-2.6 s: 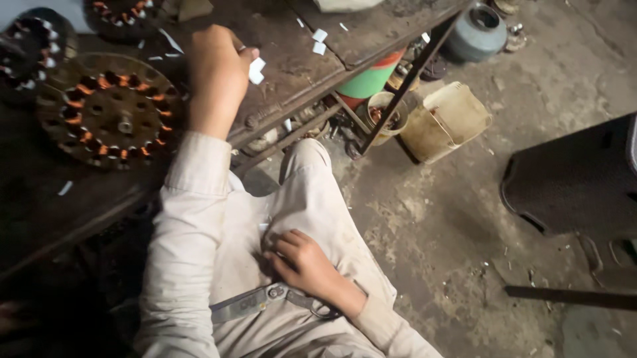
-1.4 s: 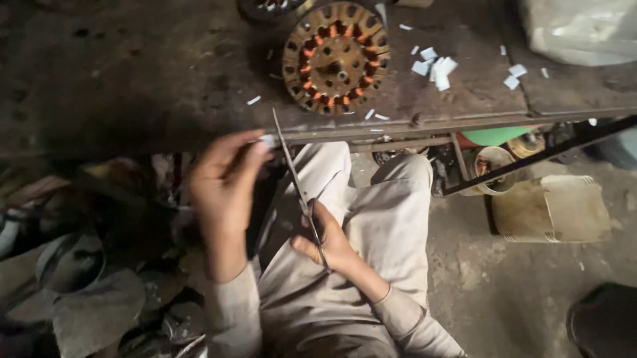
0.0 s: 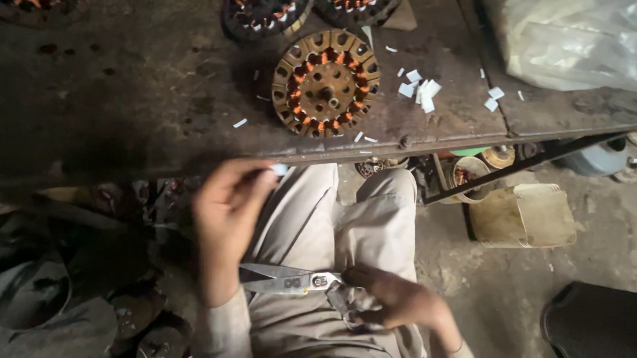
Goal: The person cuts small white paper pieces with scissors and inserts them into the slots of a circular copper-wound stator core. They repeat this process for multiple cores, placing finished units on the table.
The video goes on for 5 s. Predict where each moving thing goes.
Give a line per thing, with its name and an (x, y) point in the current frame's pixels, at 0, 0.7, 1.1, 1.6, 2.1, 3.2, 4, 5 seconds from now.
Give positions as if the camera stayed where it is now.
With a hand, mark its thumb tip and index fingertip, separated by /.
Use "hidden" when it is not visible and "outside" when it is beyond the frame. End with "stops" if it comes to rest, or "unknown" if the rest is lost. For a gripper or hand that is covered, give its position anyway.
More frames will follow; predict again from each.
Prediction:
copper-wound stator core with shaft: (325, 85) (340, 84) (351, 110) (350, 108) (352, 107) (352, 121) (360, 147) (293, 72)
large steel scissors: (318, 281) (321, 277) (321, 277) (321, 277) (321, 277) (321, 277) (321, 277) (319, 266)
small white paper piece: (279, 170) (395, 143) (391, 113) (376, 107) (370, 110) (376, 124) (374, 142) hidden
left hand: (269, 178)/(266, 165) (360, 74)/(323, 7) (350, 110)/(344, 94) (345, 117)/(347, 101) (348, 114)/(355, 105) (375, 141)/(351, 88) (379, 168)/(364, 128) (415, 94)/(420, 79)
right hand: (355, 307)/(341, 271) (398, 154)/(406, 154) (396, 125)/(410, 117) (389, 125)/(393, 111) (385, 126)/(385, 112) (397, 133)/(412, 103) (373, 163)/(392, 125) (366, 321)/(355, 270)

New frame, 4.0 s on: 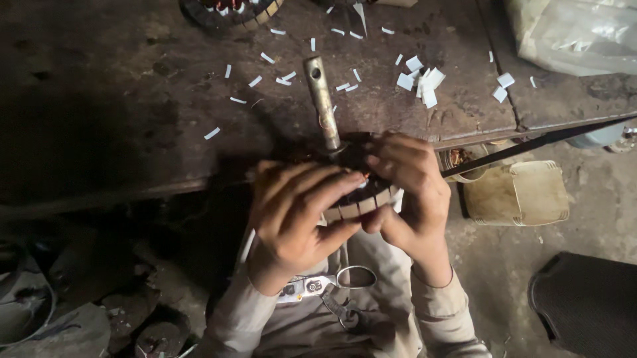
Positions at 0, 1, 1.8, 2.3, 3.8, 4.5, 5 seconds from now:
copper-wound stator core with shaft: (343, 184) (258, 94) (258, 94) (258, 94) (258, 94) (258, 94) (294, 115)
large steel scissors: (314, 286) (309, 279) (375, 296) (286, 241) (323, 308) (322, 302) (322, 302)
small white paper piece: hidden hidden hidden (201, 204) (253, 214) (362, 232) (365, 222)
left hand: (367, 211)/(347, 171) (408, 115)/(414, 99) (395, 176)/(404, 158) (204, 211)/(200, 191) (245, 228)/(243, 211) (250, 135)/(178, 89) (291, 103)/(254, 48)
right hand: (360, 203)/(382, 159) (361, 339)/(347, 287) (384, 334)/(393, 320) (288, 299)/(302, 262) (360, 326)/(341, 293) (371, 238)/(375, 234) (372, 231)/(376, 219)

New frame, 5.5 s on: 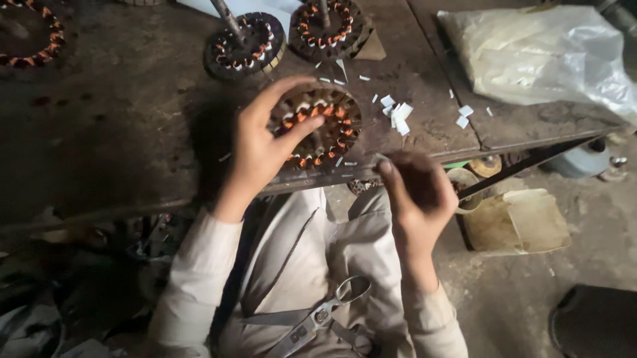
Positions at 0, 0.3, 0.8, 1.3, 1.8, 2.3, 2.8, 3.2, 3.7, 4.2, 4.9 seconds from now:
copper-wound stator core with shaft: (314, 126) (309, 137) (310, 142) (313, 142) (313, 146) (288, 152) (311, 193) (315, 194) (291, 132) (307, 113) (300, 106)
small white paper piece: (379, 159) (343, 132) (342, 150) (339, 142) (340, 138) (287, 150) (300, 174) (305, 175) (291, 115) hidden hidden
left hand: (319, 121)/(307, 84) (313, 143)/(295, 112) (321, 159)/(318, 117) (326, 151)/(322, 116) (317, 158)/(320, 118) (299, 168)/(276, 128) (307, 198)/(293, 160) (309, 196)/(295, 158) (293, 125)/(279, 104) (293, 94)/(281, 72) (422, 130)/(426, 109)
right hand: (383, 168)/(393, 159) (359, 146)/(364, 137) (359, 162)/(363, 153) (358, 161)/(350, 142) (350, 167)/(342, 137) (304, 193)/(327, 125) (310, 197)/(334, 157) (315, 210)/(338, 156) (293, 140)/(325, 91) (348, 203)/(365, 174) (357, 334)/(351, 306)

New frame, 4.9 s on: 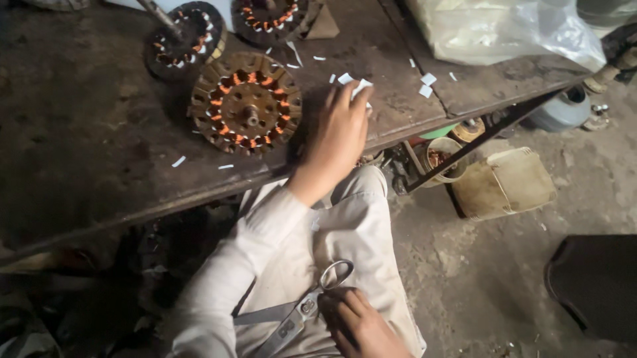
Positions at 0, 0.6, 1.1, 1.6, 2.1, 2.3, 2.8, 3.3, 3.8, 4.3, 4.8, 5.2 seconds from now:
copper-wound stator core with shaft: (246, 102) (246, 102) (246, 102) (246, 102) (246, 102) (246, 102) (246, 102) (258, 129) (261, 143) (269, 153) (269, 153) (268, 147)
large steel scissors: (308, 306) (305, 304) (285, 235) (267, 241) (296, 277) (302, 310) (305, 305) stops
small white paper piece: hidden (363, 107) (175, 204) (197, 205) (154, 221) (220, 218) (277, 219) (290, 153) (250, 143) (259, 151) (271, 158) (265, 142)
left hand: (370, 117)/(369, 95) (366, 110)/(364, 101) (176, 212)/(170, 195) (200, 214)/(192, 203) (153, 227)/(149, 214) (211, 226)/(213, 211) (266, 208)/(270, 193) (242, 124)/(211, 107) (241, 153)/(223, 143) (244, 158)/(233, 147) (252, 161)/(242, 151) (260, 153)/(248, 150)
right hand: (338, 333)/(328, 306) (346, 318)/(330, 285) (278, 285)/(285, 257) (257, 273)/(278, 265) (300, 300)/(303, 286) (333, 327)/(307, 298) (296, 225)/(289, 221) (300, 159)/(304, 151) (272, 153)/(263, 145) (276, 156)/(271, 153) (292, 164)/(284, 156) (292, 157)/(268, 138)

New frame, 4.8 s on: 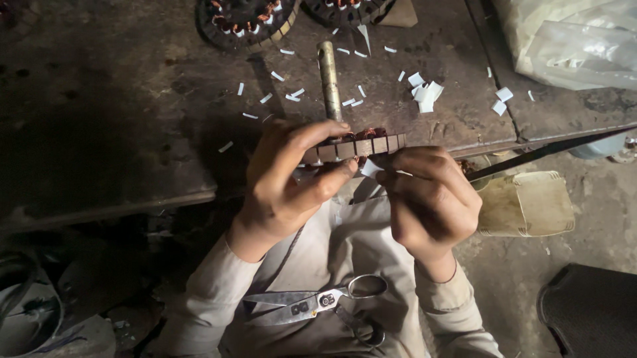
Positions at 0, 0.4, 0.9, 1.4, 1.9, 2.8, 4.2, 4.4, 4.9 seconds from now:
copper-wound stator core with shaft: (343, 150) (345, 144) (348, 148) (343, 175) (345, 189) (320, 101) stops
large steel scissors: (326, 299) (326, 299) (326, 299) (326, 299) (326, 299) (326, 299) (329, 256) (299, 232) (299, 234)
small white paper piece: (370, 169) (372, 152) (364, 160) (361, 195) (361, 185) hidden hidden hidden hidden
small white paper piece: hidden hidden hidden hidden hidden hidden (280, 167) (258, 217) (268, 204)
left hand: (350, 170)/(353, 163) (362, 163)/(356, 161) (355, 172)/(349, 167) (360, 201)/(349, 157) (356, 209)/(354, 172) (423, 133)/(440, 109) (287, 187)/(284, 170) (258, 220)/(250, 207) (267, 216)/(261, 202)
right hand: (390, 179)/(394, 174) (395, 173)/(385, 152) (401, 184)/(382, 156) (368, 198)/(385, 150) (363, 212)/(388, 172) (359, 327)/(357, 297) (327, 312)/(342, 258) (302, 286)/(310, 240) (293, 291)/(302, 253)

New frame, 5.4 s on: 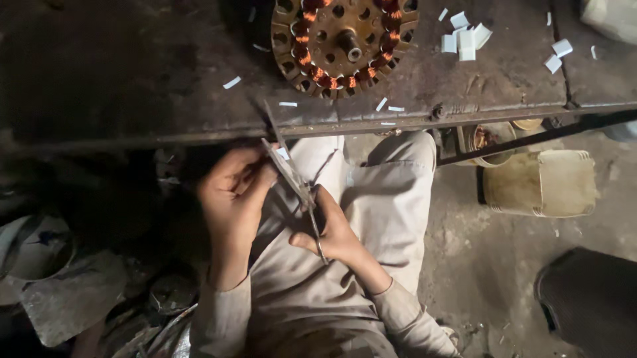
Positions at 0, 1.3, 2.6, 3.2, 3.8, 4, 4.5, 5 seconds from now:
copper-wound stator core with shaft: (344, 36) (344, 36) (350, 75) (345, 78) (364, 75) (366, 80) (366, 73) (353, 136)
large steel scissors: (304, 194) (330, 265) stops
small white paper piece: (281, 153) (378, 207) (435, 108) (379, 97) (410, 90) (415, 98) (432, 83) hidden
left hand: (273, 167)/(269, 151) (366, 207)/(374, 195) (367, 77)/(367, 59) (335, 90)/(354, 78) (360, 109)/(392, 91) (377, 116)/(399, 102) (407, 128)/(403, 77) (390, 163)/(373, 127)
right hand: (291, 239)/(305, 199) (396, 237)/(393, 224) (450, 128)/(476, 120) (394, 128)/(412, 111) (420, 126)/(426, 111) (430, 137)/(430, 114) (439, 124)/(459, 94) (376, 166)/(414, 108)

